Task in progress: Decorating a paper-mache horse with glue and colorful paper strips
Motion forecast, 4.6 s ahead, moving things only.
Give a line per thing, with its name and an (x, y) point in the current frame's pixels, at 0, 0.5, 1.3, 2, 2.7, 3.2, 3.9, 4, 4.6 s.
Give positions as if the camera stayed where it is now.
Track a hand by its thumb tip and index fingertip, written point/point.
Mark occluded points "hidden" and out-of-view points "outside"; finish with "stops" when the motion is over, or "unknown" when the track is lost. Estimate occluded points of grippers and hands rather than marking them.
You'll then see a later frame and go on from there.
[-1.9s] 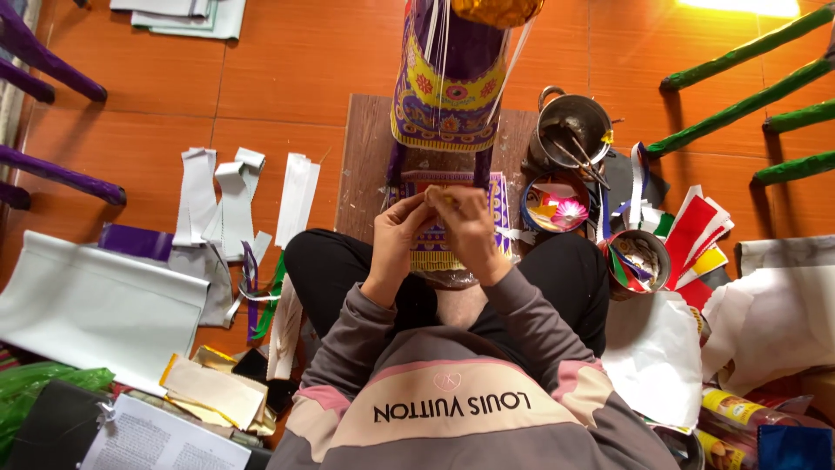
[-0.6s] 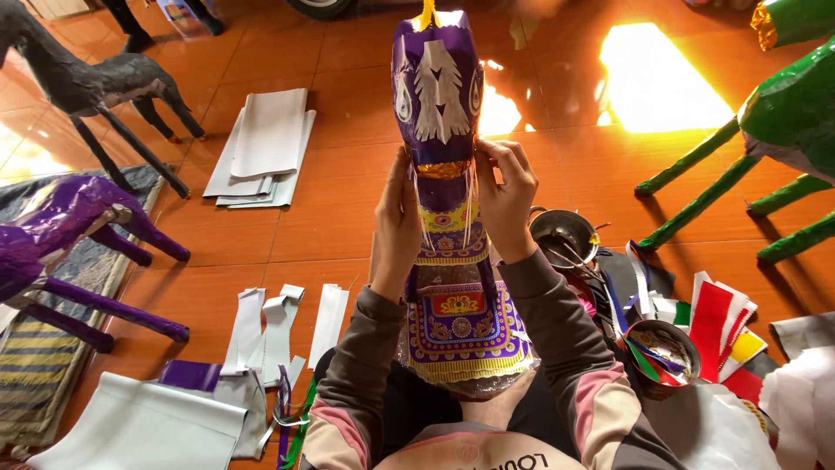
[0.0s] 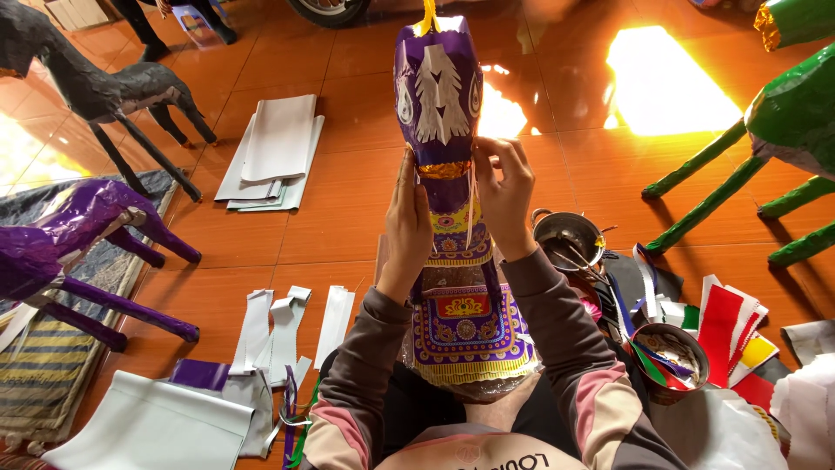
red tin of colored paper pieces: (667, 359) (667, 359) (667, 359) (667, 359) (689, 366) (634, 265) (653, 272) stops
left hand: (419, 186)/(410, 153) (411, 180)/(405, 150) (381, 302)/(378, 287) (389, 353)/(392, 344) stops
right hand: (480, 150)/(477, 138) (483, 154)/(477, 143) (475, 371)/(473, 362) (561, 350)/(557, 344) (713, 395)/(708, 401) (652, 287)/(645, 287) (642, 301)/(668, 311) (641, 295)/(646, 291) (574, 316)/(574, 312)

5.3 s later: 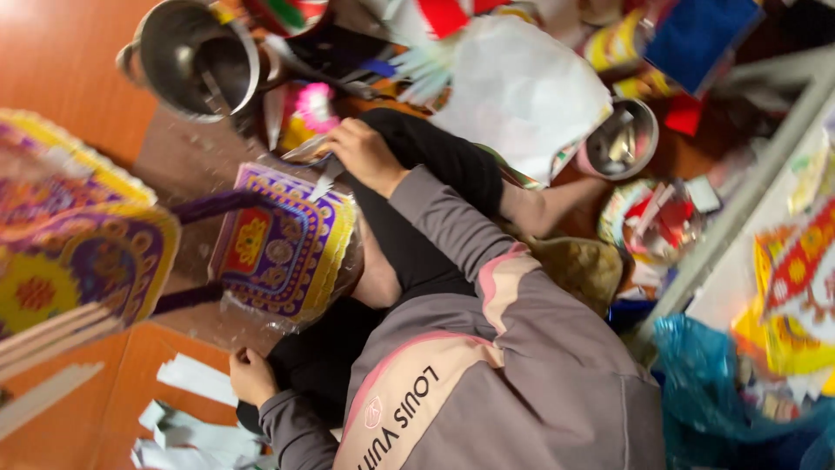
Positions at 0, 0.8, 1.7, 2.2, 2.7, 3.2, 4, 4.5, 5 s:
decorated purple paper-mache horse: (65, 248) (65, 248) (65, 248) (65, 248) (65, 248) outside (42, 274) (87, 299) (79, 302)
blue pen: hidden hidden hidden hidden (600, 112) (247, 203) hidden hidden hidden
left hand: (247, 351)/(247, 346) (251, 357)/(253, 357) (245, 355)/(248, 356) (196, 371)/(209, 378) outside outside outside outside outside
right hand: (325, 142)/(331, 145) (521, 146)/(516, 135) (593, 142)/(591, 142) (602, 127)/(612, 117) (593, 84)/(612, 67) (238, 212)/(233, 201) unknown

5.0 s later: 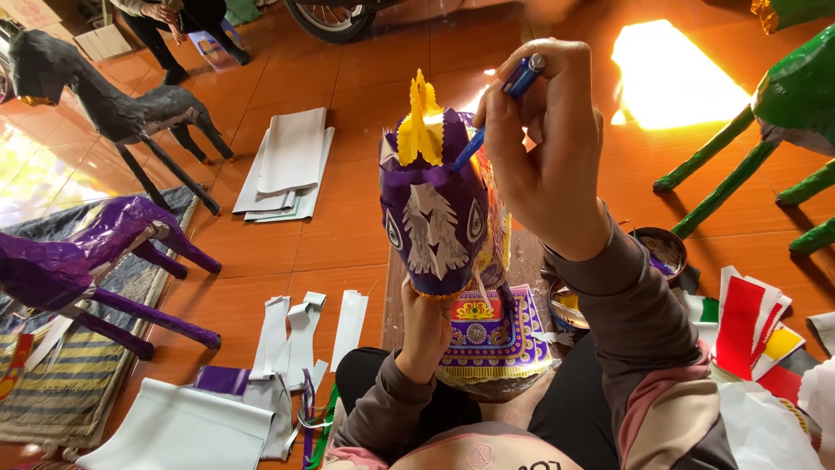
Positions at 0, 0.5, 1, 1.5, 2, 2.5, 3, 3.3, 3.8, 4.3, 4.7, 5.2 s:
decorated purple paper-mache horse: (440, 242) (444, 243) (460, 248) (471, 246) (476, 242) (460, 243) stops
blue pen: (497, 112) (474, 127) (351, 154) (315, 125) (460, 140) (468, 143) (449, 148) (457, 141) (449, 161) (443, 165) (464, 141) (462, 132)
left hand: (449, 278)/(442, 256) (450, 279)/(443, 281) (455, 270)/(453, 243) (446, 265)/(449, 236) (438, 279)/(452, 254) (436, 284)/(448, 260) (440, 282)/(447, 263) (444, 281)/(444, 267) (437, 279)/(441, 269) (435, 286)/(440, 272) (432, 290)/(435, 285) (444, 283)/(440, 259)
right hand: (497, 89)/(508, 83) (472, 117)/(479, 106) (357, 163)/(351, 142) (322, 146)/(315, 128) (464, 114)/(497, 98) (474, 128)/(498, 117) (448, 137)/(460, 127) (465, 111)/(481, 111) (456, 138)/(469, 133) (439, 169)/(450, 141) (470, 119)/(491, 110) (470, 102)/(481, 101)

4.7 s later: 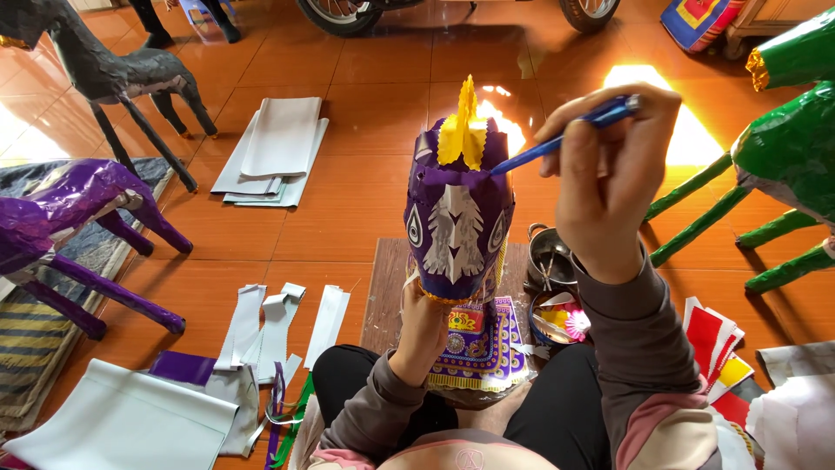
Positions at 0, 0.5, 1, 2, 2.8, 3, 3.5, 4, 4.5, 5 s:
decorated purple paper-mache horse: (457, 248) (456, 251) (456, 241) (452, 200) (439, 188) (448, 200) (465, 206) (459, 207) (454, 196) (454, 196)
blue pen: (564, 140) (555, 131) (615, 118) hidden hidden hidden hidden hidden hidden hidden
left hand: (448, 291)/(453, 286) (459, 285)/(458, 261) (470, 273)/(465, 262) (469, 218)/(474, 217) (461, 223)/(468, 220) (434, 305)/(431, 298) (424, 308)/(417, 291) (412, 318)/(407, 298) (427, 364)/(427, 360) (431, 371)/(430, 368)
right hand: (581, 119)/(596, 113) (575, 103)/(580, 104) (653, 106)/(656, 105) (476, 301)/(484, 286) (478, 295)/(484, 289) (474, 308)/(482, 293) (488, 309)/(493, 300) (489, 309)/(501, 291) (513, 334)/(511, 332) (515, 346)/(523, 335)

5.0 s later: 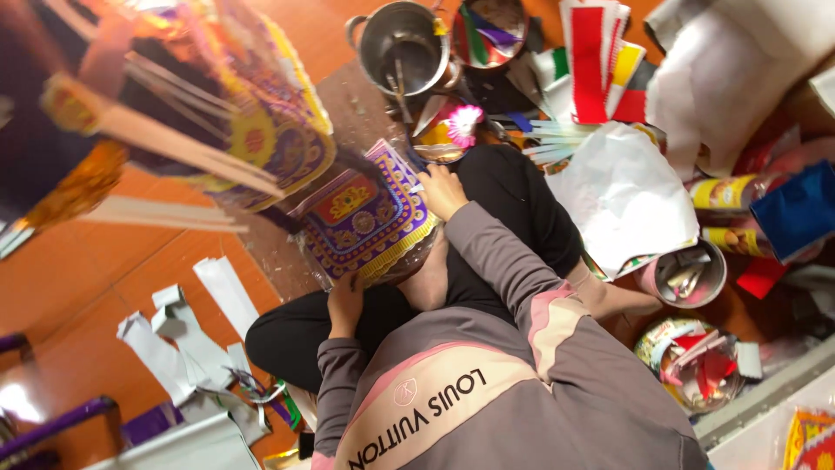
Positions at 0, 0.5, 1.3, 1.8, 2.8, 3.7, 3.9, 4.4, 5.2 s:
purple paper strip: hidden hidden hidden hidden (275, 272) (316, 286) (317, 284) (318, 284) (324, 277)
left hand: (359, 276)/(357, 271) (295, 307)/(289, 296) (285, 300)/(280, 294) (280, 299)/(275, 293) (324, 271)/(316, 257) (345, 297)/(338, 284) (344, 298)/(335, 281) (349, 293)/(341, 282) (359, 292)/(353, 283)
right hand: (419, 193)/(419, 177) (487, 95)/(484, 95) (484, 42)/(492, 22) (499, 23)/(517, 24) (305, 278)/(298, 238) (343, 288)/(351, 284) (344, 288)/(355, 280) (342, 283)/(352, 280) (344, 281)/(344, 275)

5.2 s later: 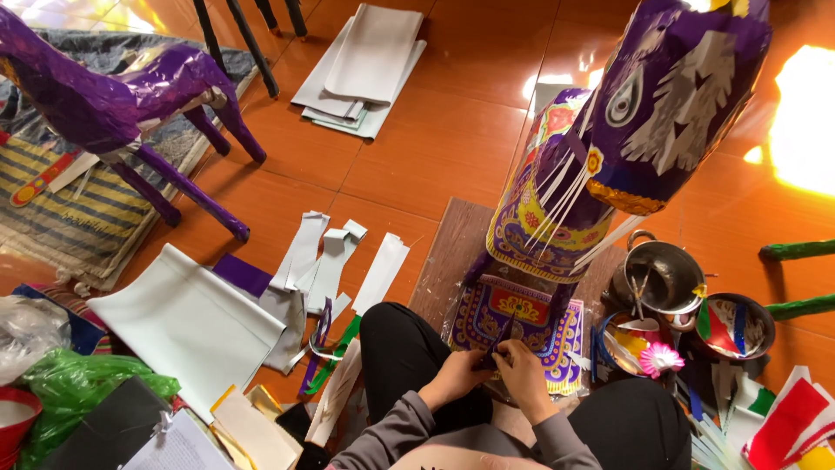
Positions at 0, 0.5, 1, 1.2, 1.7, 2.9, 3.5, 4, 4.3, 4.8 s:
purple paper strip: (498, 339) (499, 341) (492, 346) (493, 340) (497, 345) (459, 310) (447, 304) (432, 309) stops
purple paper strip: hidden hidden hidden hidden hidden (518, 347) (512, 353) (498, 355) (490, 349) (488, 359)
left hand: (492, 374)/(492, 363) (494, 375)/(493, 365) (488, 374)/(488, 359) (487, 373)/(489, 357) (493, 366)/(490, 350) (458, 328)/(463, 320) (445, 320)/(452, 316) (486, 354)/(489, 352) (487, 350)/(491, 358) (492, 353)/(495, 359)
right hand: (495, 355)/(498, 352) (492, 358)/(491, 349) (487, 367)/(488, 361) (490, 363)/(490, 361) (496, 364)/(502, 368) (508, 362)/(509, 366) (507, 366)/(508, 370) (497, 368)/(499, 373) (485, 369)/(485, 372) (487, 370)/(485, 368)

